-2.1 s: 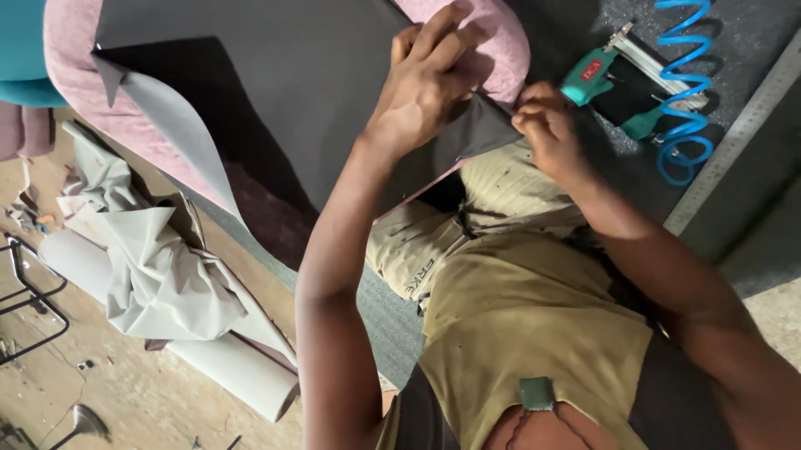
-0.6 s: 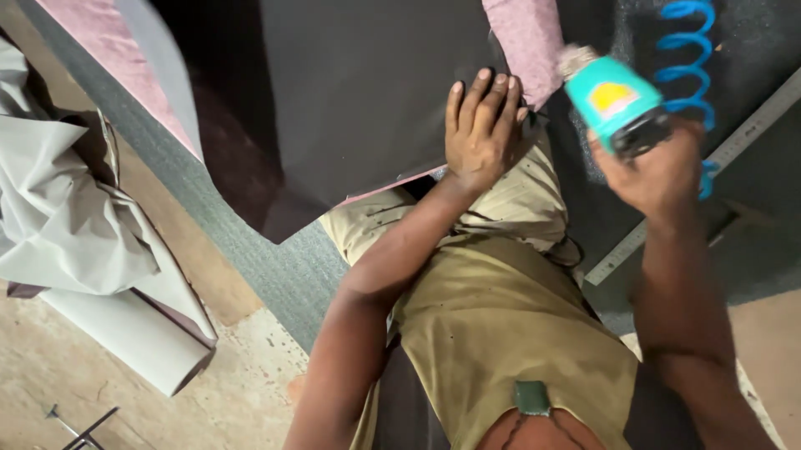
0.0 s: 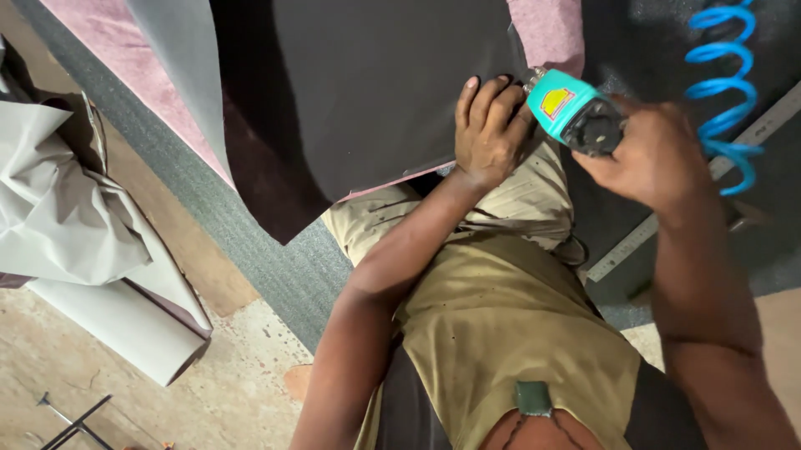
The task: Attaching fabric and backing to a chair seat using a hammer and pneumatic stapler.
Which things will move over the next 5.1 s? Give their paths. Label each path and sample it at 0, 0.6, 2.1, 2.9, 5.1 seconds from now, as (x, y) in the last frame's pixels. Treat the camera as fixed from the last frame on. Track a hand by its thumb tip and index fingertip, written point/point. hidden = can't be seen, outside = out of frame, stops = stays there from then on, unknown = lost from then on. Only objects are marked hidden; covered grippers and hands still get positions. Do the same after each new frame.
pink upholstered chair seat: (338, 69) (298, 56) (328, 32) (342, 54) outside
black backing fabric: (357, 87) (295, 76) (317, 42) (350, 68) (406, 12)
teal pneumatic stapler: (578, 115) (662, 91) (698, 93) (660, 97) (677, 186)
blue coiled air hose: (723, 87) (742, 120) (751, 132) (734, 128) (349, 231)
left hand: (534, 126)/(533, 99) (509, 102)/(540, 77) (540, 96)/(563, 65) (536, 146)/(550, 113) (337, 188)/(347, 199)
right hand: (571, 146)/(593, 119) (639, 128)/(681, 97) (530, 101)/(539, 97) (631, 135)/(675, 90) unknown

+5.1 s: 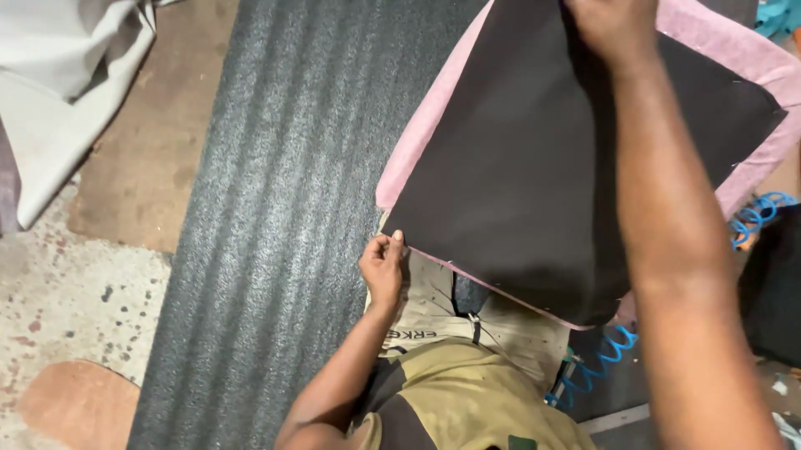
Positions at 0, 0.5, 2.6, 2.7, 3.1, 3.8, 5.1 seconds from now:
pink upholstered chair seat: (582, 144) (557, 142) (629, 182) (625, 212) (513, 153) (593, 163) (563, 143)
black backing fabric: (563, 162) (559, 161) (605, 188) (606, 222) (505, 160) (584, 174) (553, 163)
teal pneumatic stapler: (563, 379) (563, 379) (563, 379) (563, 379) (624, 334) (710, 343) (596, 7)
blue coiled air hose: (607, 354) (607, 354) (607, 354) (607, 354) (732, 348) (756, 252) (658, 177)
left hand: (397, 236)/(397, 250) (403, 241)/(397, 232) (536, 12)/outside unknown

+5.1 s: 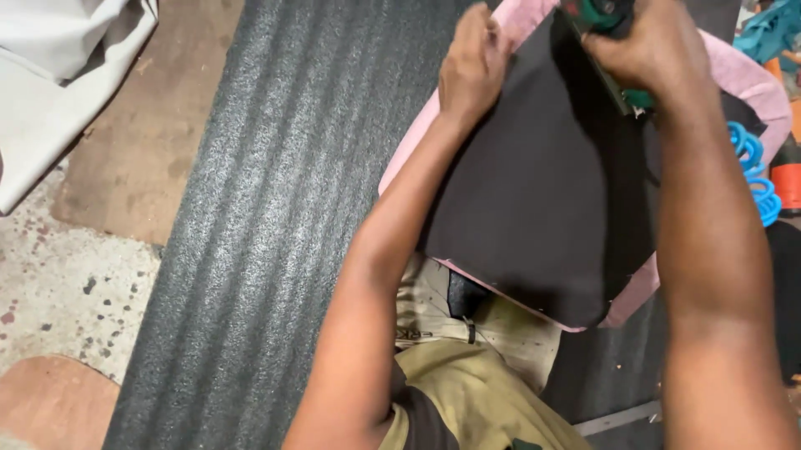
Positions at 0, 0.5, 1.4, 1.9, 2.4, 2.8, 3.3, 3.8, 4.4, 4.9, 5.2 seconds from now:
pink upholstered chair seat: (582, 150) (578, 147) (556, 135) (561, 136) (559, 132) (544, 135) (539, 138) (540, 138) (533, 140) (505, 148) (512, 147)
black backing fabric: (569, 169) (563, 169) (550, 155) (555, 155) (555, 151) (545, 146) (540, 150) (541, 149) (539, 149) (511, 156) (518, 153)
teal pneumatic stapler: (607, 31) (566, 45) (535, 60) (512, 85) (506, 95) (457, 143) (457, 145) (445, 142) (417, 173) (412, 172) (408, 173)
blue coiled air hose: (753, 175) (727, 180) (683, 201) (658, 212) (653, 216) (592, 239) (584, 244) (569, 245) (531, 258) (509, 263) (487, 267)
left hand: (517, 32)/(494, 24) (513, 53)/(490, 64) (480, 118)/(454, 98) (461, 108)/(450, 119) (452, 141)/(431, 144) (430, 146)/(420, 165) (425, 163)/(401, 155) (418, 162)/(409, 166) (410, 160)/(399, 179) (402, 193)/(378, 182) (398, 188)/(396, 191)
right hand: (589, 35)/(609, 0) (560, 71)/(581, 55) (545, 77)/(564, 56) (525, 109)/(540, 91) (523, 112)/(542, 97) (478, 160)/(493, 141) (472, 159)/(486, 137) (466, 158)/(477, 137) (439, 186)/(452, 166) stops

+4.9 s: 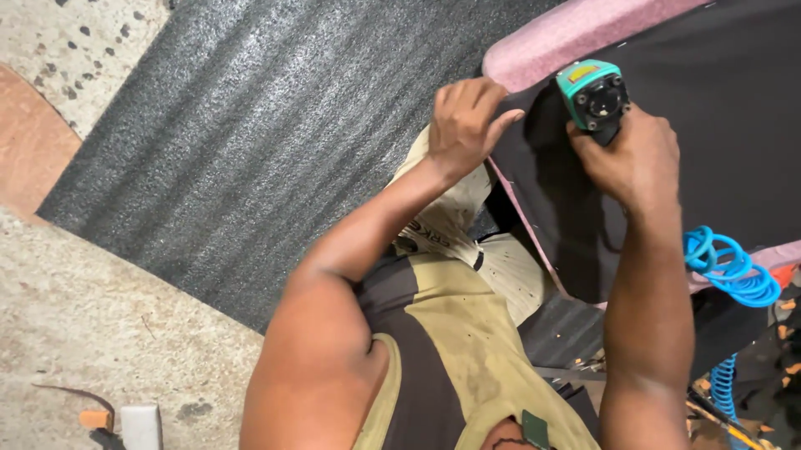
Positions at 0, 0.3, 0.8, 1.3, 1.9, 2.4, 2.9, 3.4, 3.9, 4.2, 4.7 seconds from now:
pink upholstered chair seat: (682, 131) (676, 134) (669, 132) (660, 130) (667, 131) (658, 134) (644, 135) (633, 126) (623, 114) (618, 118) (610, 146)
black backing fabric: (682, 144) (677, 143) (671, 141) (661, 138) (661, 143) (653, 145) (640, 146) (637, 143) (627, 128) (622, 131) (616, 155)
teal pneumatic stapler: (595, 100) (591, 99) (571, 109) (550, 109) (706, 307) (552, 332) hidden hidden hidden hidden hidden
blue coiled air hose: (732, 269) (713, 262) (689, 259) (690, 259) (741, 380) (639, 314) (546, 294) stops
left hand: (519, 114)/(501, 86) (508, 105)/(500, 107) (505, 99)/(494, 108) (504, 94)/(492, 103) (502, 112)/(481, 95) (492, 102)/(476, 90) (494, 105)/(490, 101) (487, 105)/(481, 105) (491, 111)/(484, 101) (488, 107)/(484, 111) (484, 119)/(470, 113)
right hand: (572, 126)/(594, 115) (572, 129)/(592, 120) (558, 141)/(570, 127) (547, 138)/(567, 124) (657, 301)/(673, 302) (580, 342)/(585, 349) (710, 291)/(730, 288) (503, 106)/(496, 98) (496, 94)/(500, 87) (489, 88)/(482, 77) (492, 99)/(482, 66)

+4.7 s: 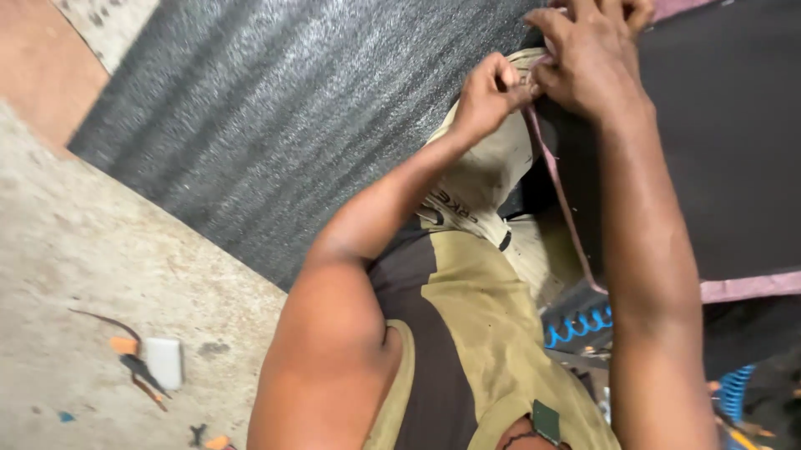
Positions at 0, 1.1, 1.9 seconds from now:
pink upholstered chair seat: (688, 131) (665, 200) (643, 211)
black backing fabric: (695, 144) (665, 200) (643, 211)
left hand: (534, 88)/(518, 80) (538, 93)/(523, 97) (529, 97)/(523, 86)
right hand: (546, 68)/(537, 27) (585, 311)/(593, 309) (558, 318)/(559, 320)

